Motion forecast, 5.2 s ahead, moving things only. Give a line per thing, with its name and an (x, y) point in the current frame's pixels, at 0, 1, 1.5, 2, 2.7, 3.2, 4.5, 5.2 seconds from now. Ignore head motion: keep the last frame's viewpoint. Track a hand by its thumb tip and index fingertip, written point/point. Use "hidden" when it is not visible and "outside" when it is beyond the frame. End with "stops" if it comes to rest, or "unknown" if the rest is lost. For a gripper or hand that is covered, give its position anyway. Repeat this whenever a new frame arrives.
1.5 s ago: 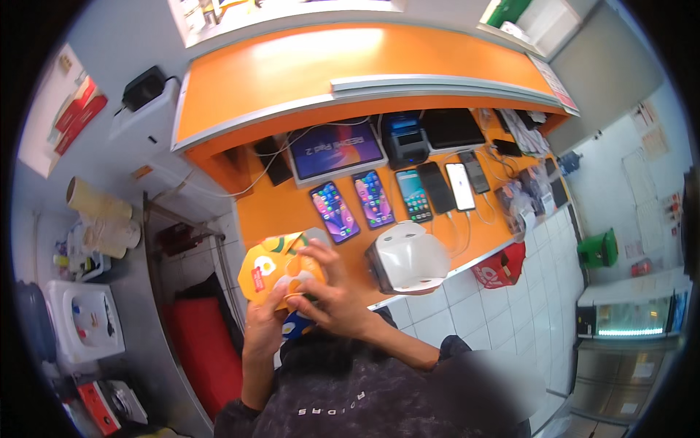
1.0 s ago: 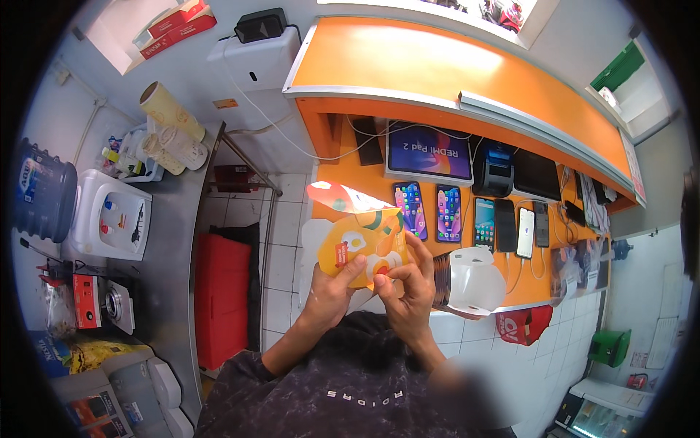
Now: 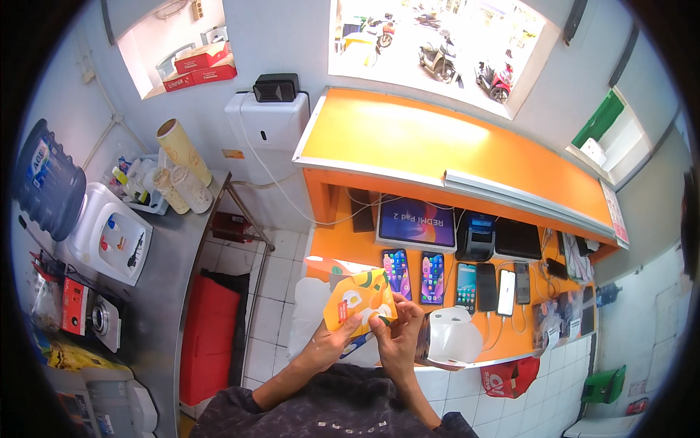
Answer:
colorful printed paper food box: (357, 298) (360, 284) (362, 291) (376, 287) (367, 289) (361, 293) (366, 291) (353, 331)
left hand: (357, 314)/(363, 298) (345, 334)/(359, 324) (342, 334)/(333, 266) (377, 347)/(380, 305) (375, 334)/(382, 303) (371, 332)/(376, 312) (370, 344)/(368, 328) (351, 345)/(365, 337)
right hand: (371, 320)/(395, 301) (405, 306)/(413, 280) (393, 305)/(400, 282) (386, 320)/(384, 300) (376, 337)/(368, 323) (372, 334)/(372, 319) (376, 336)/(380, 324) (375, 347)/(382, 333)

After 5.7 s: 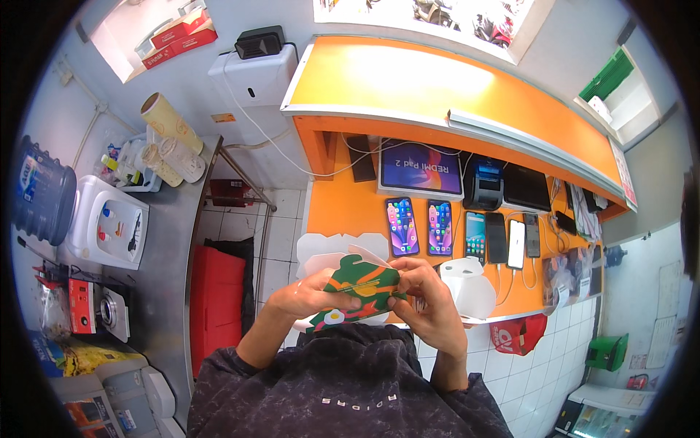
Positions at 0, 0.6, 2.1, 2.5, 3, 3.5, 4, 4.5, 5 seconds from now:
colorful printed paper food box: (359, 287) (359, 282) (351, 259) (359, 258) (356, 259) (354, 247) (362, 250) stops
left hand: (356, 304)/(373, 289) (359, 301)/(376, 275) (351, 265)/(358, 248) (353, 252)/(361, 236) (356, 264)/(365, 248) (360, 267)/(362, 252) (356, 260)/(357, 238) (359, 261)/(363, 242) (365, 267)/(370, 245)
right hand: (389, 303)/(397, 288) (388, 295)/(390, 276) (356, 317)/(351, 284) (365, 313)/(373, 266) (368, 309)/(360, 289) (364, 295)/(367, 284) (375, 281)/(385, 281) (378, 272)/(392, 274) (380, 271)/(397, 269)

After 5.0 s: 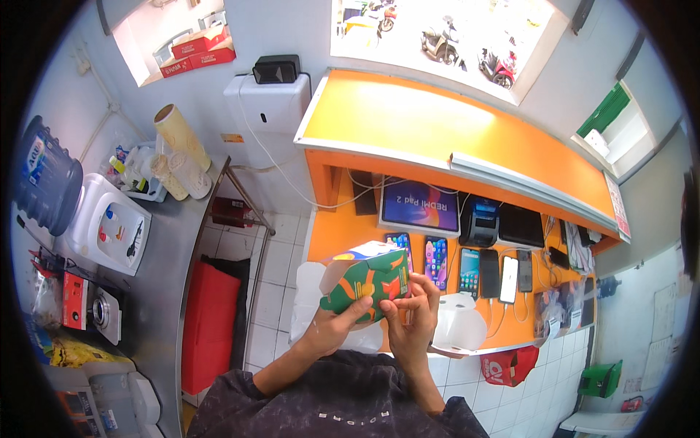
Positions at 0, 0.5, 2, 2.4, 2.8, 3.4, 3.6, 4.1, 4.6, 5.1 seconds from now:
colorful printed paper food box: (367, 280) (366, 283) (451, 315) (481, 348) (500, 330) (460, 330) (466, 330) (478, 327) (456, 335) (450, 335)
stack of nested paper food boxes: (456, 324) (456, 324) (456, 324) (456, 324) (455, 325) (436, 329) stops
left hand: (365, 298)/(370, 278) (367, 298)/(374, 280) (429, 353)/(439, 290) (442, 390)/(482, 318) (454, 312)/(462, 285) (448, 306)/(451, 298) (448, 305)/(450, 299) (442, 305)/(446, 300) (447, 305)/(447, 304) (448, 310)/(446, 308)
right hand: (379, 302)/(395, 301) (381, 305)/(408, 281) (464, 356)/(471, 335) (454, 365)/(460, 340) (484, 341)/(488, 332) (446, 345)/(454, 320) (446, 347)/(455, 315) (456, 345)/(472, 330) (440, 352)/(455, 334) (433, 351)/(435, 334)

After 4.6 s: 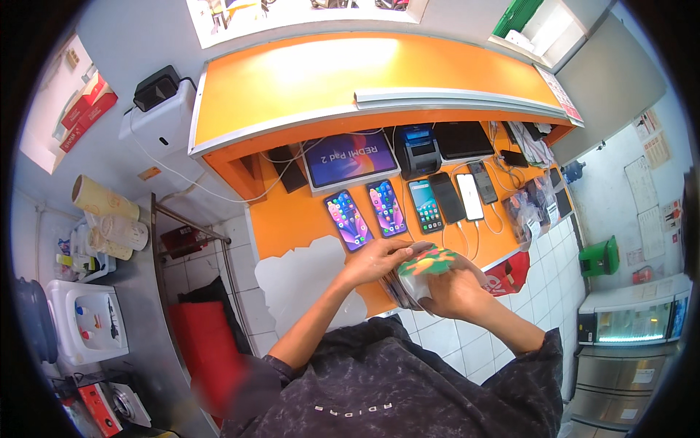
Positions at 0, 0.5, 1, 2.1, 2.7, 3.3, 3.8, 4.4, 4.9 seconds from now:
colorful printed paper food box: (435, 276) (428, 279) (433, 292) (435, 299) (435, 299) (433, 292) (429, 290) (433, 293) (435, 292)
stack of nested paper food boxes: (402, 285) (405, 289) (408, 299) (417, 300) (416, 298) (416, 301) (414, 293) stops
left hand: (412, 251)/(413, 248) (415, 256)/(413, 253) (414, 267)/(413, 262) (413, 276)/(415, 266) (411, 277)/(407, 268) (403, 275)/(406, 264) (328, 305)/(324, 292) (288, 354)/(291, 354) (293, 352)/(294, 350)
right hand: (426, 299)/(433, 275) (419, 300)/(414, 281) (425, 322)/(409, 285) (420, 312)/(420, 300) (424, 315)/(421, 303) (411, 300)/(415, 294) (410, 302)/(415, 296) (420, 290)/(422, 279) (418, 292)/(422, 288)

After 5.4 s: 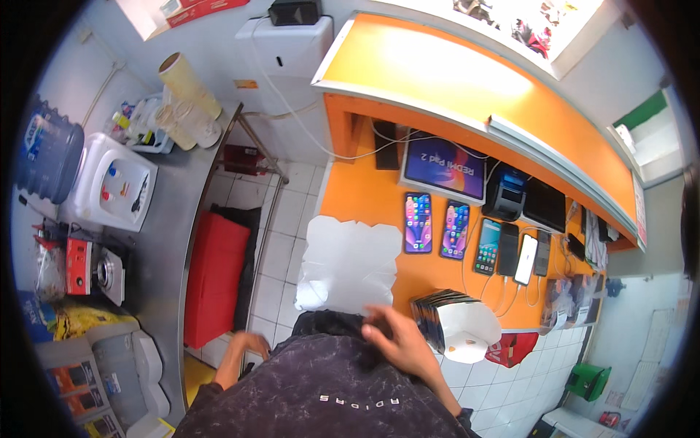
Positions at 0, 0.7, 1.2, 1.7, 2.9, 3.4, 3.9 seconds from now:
colorful printed paper food box: (349, 266) (350, 266) (363, 262) (348, 255) (375, 237) (376, 276) (374, 294)
left hand: (266, 351)/(272, 347) (324, 288)/(308, 264) (313, 279)/(320, 269) (370, 297)/(374, 263) (374, 293)/(376, 286) (369, 297)/(375, 265) (368, 303)/(383, 291)
right hand: (369, 331)/(371, 309) (375, 286)/(401, 266) (406, 272)/(426, 252) (390, 284)/(384, 264) (385, 299)/(392, 281) (382, 314)/(393, 298) (397, 306)/(409, 302)

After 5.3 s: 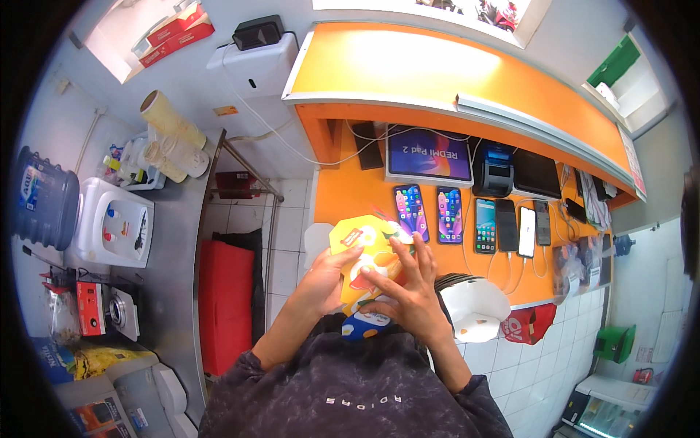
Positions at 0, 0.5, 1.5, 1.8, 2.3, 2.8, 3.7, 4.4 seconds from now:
colorful printed paper food box: (366, 263) (366, 260) (361, 261) (362, 257) (357, 236) (362, 243) (353, 212) (376, 231)
left hand: (357, 243)/(372, 234) (351, 234)/(370, 230) (353, 253)/(364, 238) (358, 254)/(368, 241) (360, 255)/(363, 237) (360, 256)/(364, 238) (360, 274)/(381, 258) (363, 282)/(339, 210)
right hand: (364, 312)/(362, 275) (361, 311)/(357, 274) (361, 309)/(356, 277) (364, 303)/(361, 283) (370, 286)/(375, 271) (378, 273)/(390, 276) (407, 254)/(427, 216) (410, 243)/(410, 222)

